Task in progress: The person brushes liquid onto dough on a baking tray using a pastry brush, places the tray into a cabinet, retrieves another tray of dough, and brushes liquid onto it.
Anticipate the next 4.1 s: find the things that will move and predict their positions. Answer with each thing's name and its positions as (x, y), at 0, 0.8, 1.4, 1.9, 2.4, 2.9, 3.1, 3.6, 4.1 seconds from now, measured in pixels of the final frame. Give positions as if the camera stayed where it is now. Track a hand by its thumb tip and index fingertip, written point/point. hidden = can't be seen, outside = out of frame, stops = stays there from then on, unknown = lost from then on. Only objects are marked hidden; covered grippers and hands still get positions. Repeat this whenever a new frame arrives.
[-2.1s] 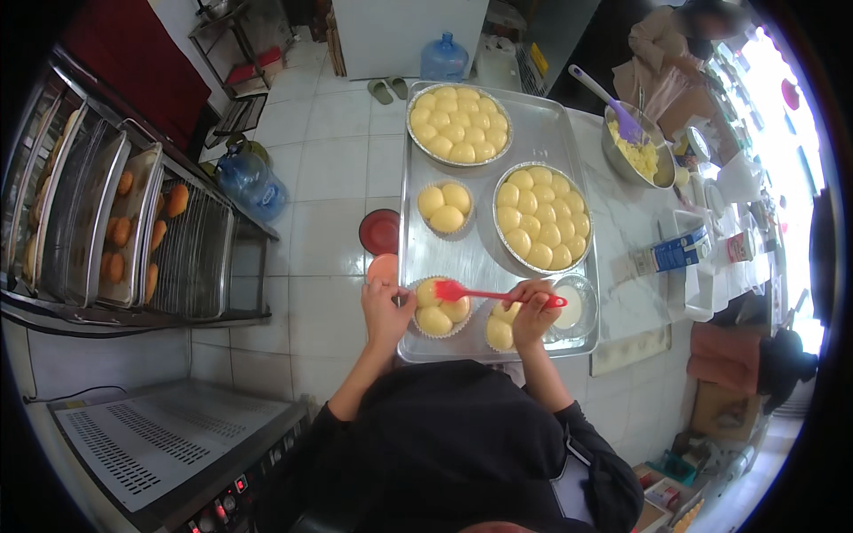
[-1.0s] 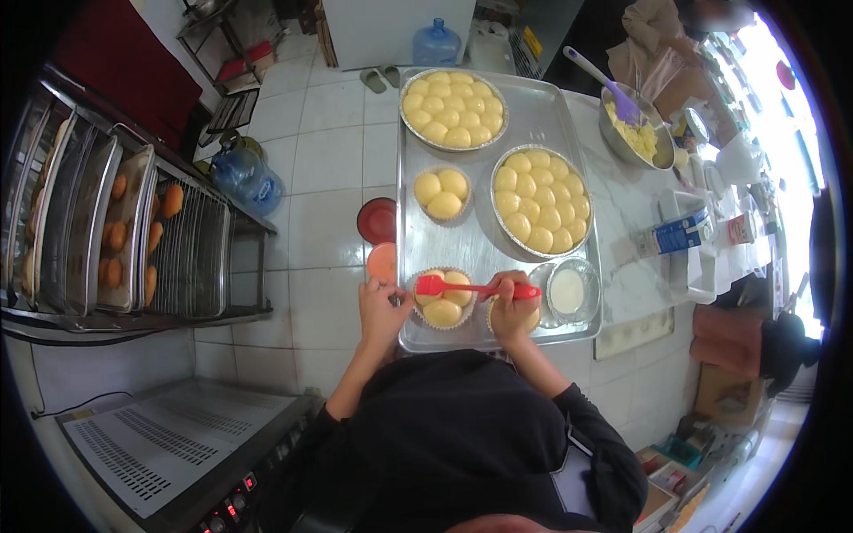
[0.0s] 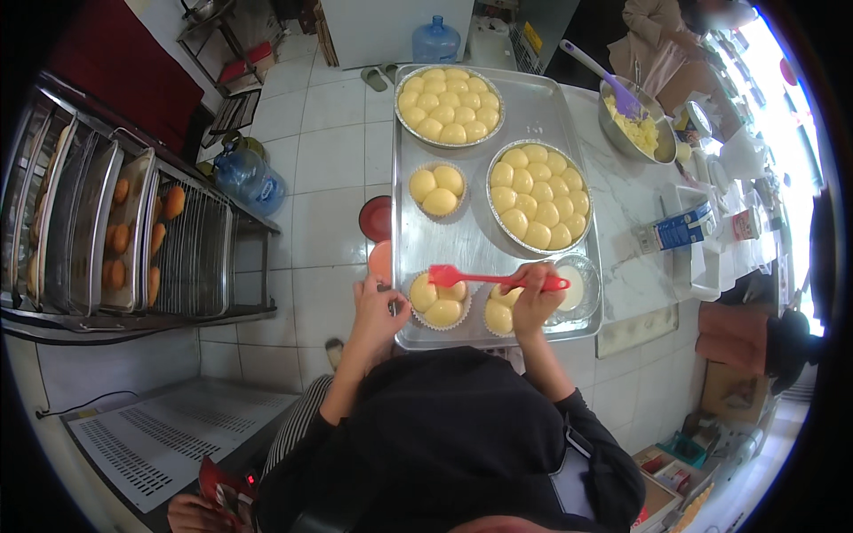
red pastry brush: (496, 278) (608, 280) (615, 309) (627, 303) (544, 232) (477, 192) (471, 210) (470, 208) (470, 201)
small paper cup with three dough balls: (437, 189) (437, 189) (437, 189) (437, 189) (437, 189) (426, 212) stops
left hand: (403, 305)/(399, 303) (387, 261)/(383, 255) (405, 198)/(394, 196) (411, 203)/(401, 206) (411, 230)/(406, 229) (412, 243)/(407, 243) stops
right hand: (533, 267)/(520, 278) (665, 291)/(638, 296) (649, 310)/(629, 309) (672, 319)/(656, 321) (607, 228)/(589, 235) (516, 170)/(499, 187) (506, 179)/(495, 200) (499, 191)/(487, 208) (519, 174)/(503, 192)

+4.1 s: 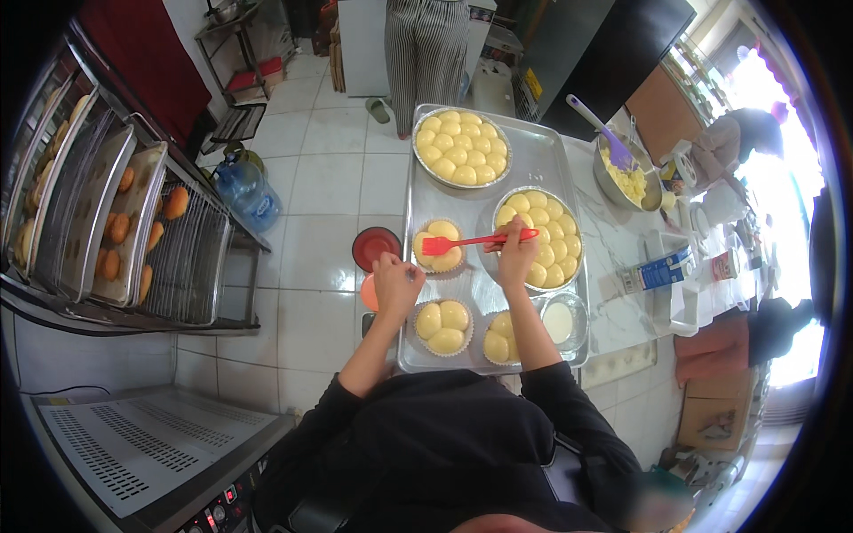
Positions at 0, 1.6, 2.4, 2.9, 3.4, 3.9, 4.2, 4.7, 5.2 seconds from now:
red pastry brush: (478, 240) (522, 252) (597, 338) (607, 335) (480, 250) (493, 236) (485, 234) (469, 242) (479, 249)
small paper cup with three dough balls: (439, 247) (445, 257) (445, 257) (445, 257) (440, 264) stops
left hand: (419, 274)/(413, 275) (402, 235)/(396, 232) (403, 247)/(396, 246) (405, 266)/(400, 266) (409, 266)/(405, 267) (410, 266)/(406, 266) (409, 266)/(405, 268) (408, 268)/(404, 269) (408, 272)/(403, 275)
right hand: (525, 218)/(509, 233) (560, 241)/(545, 251) (634, 337)/(610, 345) (654, 345)/(638, 348) (535, 230)/(515, 246) (536, 219)/(516, 234) (524, 214)/(506, 232) (507, 216)/(493, 234) (500, 236)/(489, 247)

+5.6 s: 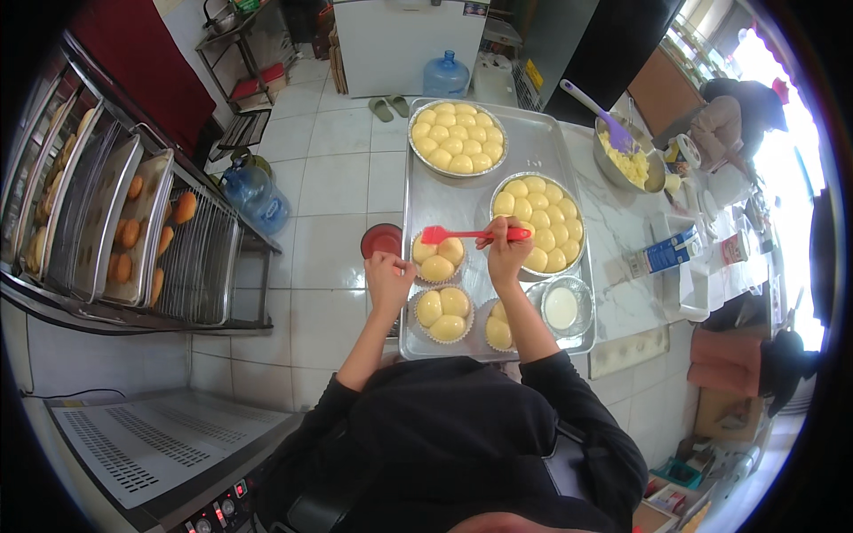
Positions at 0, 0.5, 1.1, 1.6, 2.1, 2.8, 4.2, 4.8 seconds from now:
red pastry brush: (473, 235) (498, 228) (613, 307) (614, 328) (526, 249) (491, 233) (502, 223) (512, 225)
left hand: (409, 266)/(402, 269) (410, 261)/(402, 262) (426, 229)/(421, 223) (413, 216)/(409, 215) (408, 239)/(402, 241) (410, 244)/(405, 246) stops
right hand: (499, 217)/(490, 230) (526, 213)/(513, 228) (652, 305)/(631, 312) (646, 322)/(625, 328) (580, 246)/(556, 254) (518, 210)/(505, 230) (529, 206)/(514, 223) (545, 209)/(528, 225)

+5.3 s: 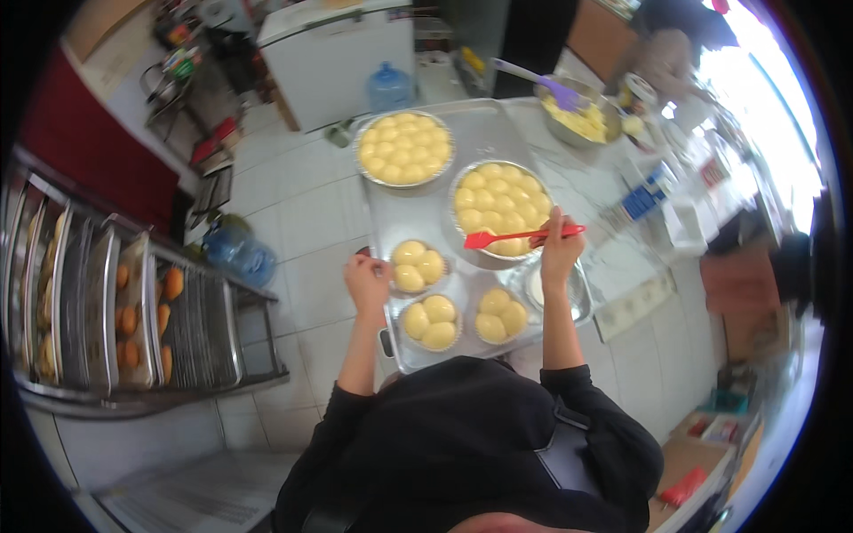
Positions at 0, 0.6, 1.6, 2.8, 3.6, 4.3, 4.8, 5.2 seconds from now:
red pastry brush: (522, 235) (587, 283) (641, 258) stops
small glass bowl of milk: (538, 286) (547, 280) (612, 251) (625, 257) stops
small paper cup with three dough balls: (417, 266) (418, 258) (418, 258) (436, 311) (441, 398) (434, 388) (486, 415) (486, 416)
metal baking tray with pans of dough balls: (464, 229) (464, 229) (464, 229) (480, 271) (487, 340) (484, 329) (512, 344) (512, 344)
left hand: (384, 265)/(380, 267) (364, 245)/(360, 241) (345, 360)/(337, 356) (404, 358)/(404, 352) (388, 418)/(383, 410) (377, 411)/(373, 401) unknown
right hand: (558, 211)/(548, 230) (585, 280)/(586, 276) (624, 264)/(622, 260) (593, 314)/(593, 317) (589, 360)/(580, 370) stops

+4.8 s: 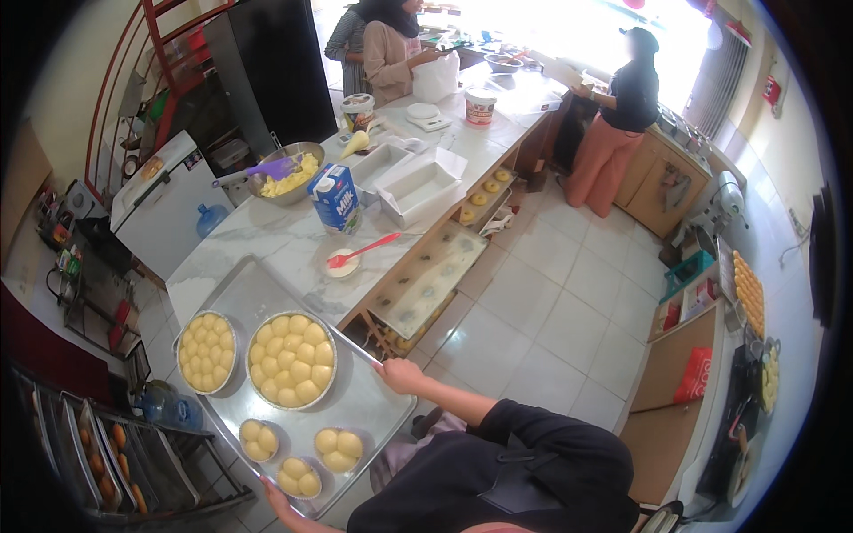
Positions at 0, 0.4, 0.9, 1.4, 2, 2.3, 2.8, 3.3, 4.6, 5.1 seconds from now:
small paper cup with three dough balls: (260, 441) (258, 440) (259, 440) (260, 438) (258, 437) (259, 438) (283, 487) (319, 520) (396, 518) (378, 507)
metal baking tray with pans of dough balls: (284, 384) (283, 383) (283, 383) (284, 382) (279, 381) (281, 381) (300, 428) (331, 461) (413, 469) (390, 459)
right hand: (374, 364)/(390, 377) (374, 364)/(389, 376) (374, 363)/(391, 376) (375, 363)/(390, 376) (373, 365)/(388, 379) (365, 353)/(378, 367) (392, 407)/(403, 417) (434, 455)/(445, 460) (512, 457)/(523, 461) (482, 450)/(496, 457)

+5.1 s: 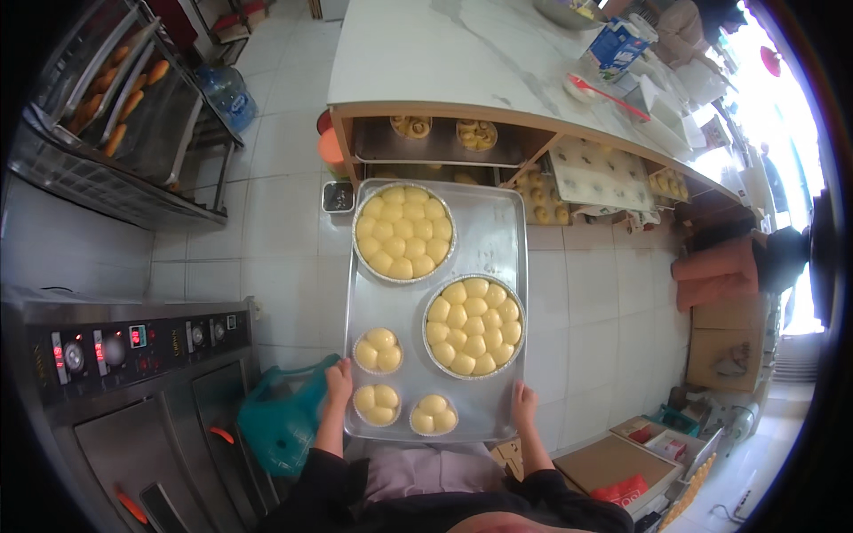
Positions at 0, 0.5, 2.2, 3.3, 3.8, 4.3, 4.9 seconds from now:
small paper cup with three dough balls: (378, 350) (382, 303) hidden hidden hidden hidden hidden
metal baking tray with pans of dough balls: (437, 313) (435, 275) (438, 239) hidden hidden hidden hidden
metal baking tray with swirled dough rolls: (443, 139) (443, 139) (443, 139) (445, 176) (455, 208) (457, 278) (519, 342)
left hand: (347, 356)/(346, 370) (352, 309)/(352, 323) (353, 261)/(350, 263) (320, 270)/(318, 267) (367, 244)/(368, 252) (353, 367)/(353, 375) (372, 456)/(367, 458)
right hand: (520, 380)/(520, 396) (514, 329)/(514, 347) (488, 271)/(477, 283) (471, 209)/(466, 215) (562, 285)/(553, 284) (551, 354)/(544, 372) (597, 413)/(583, 422)

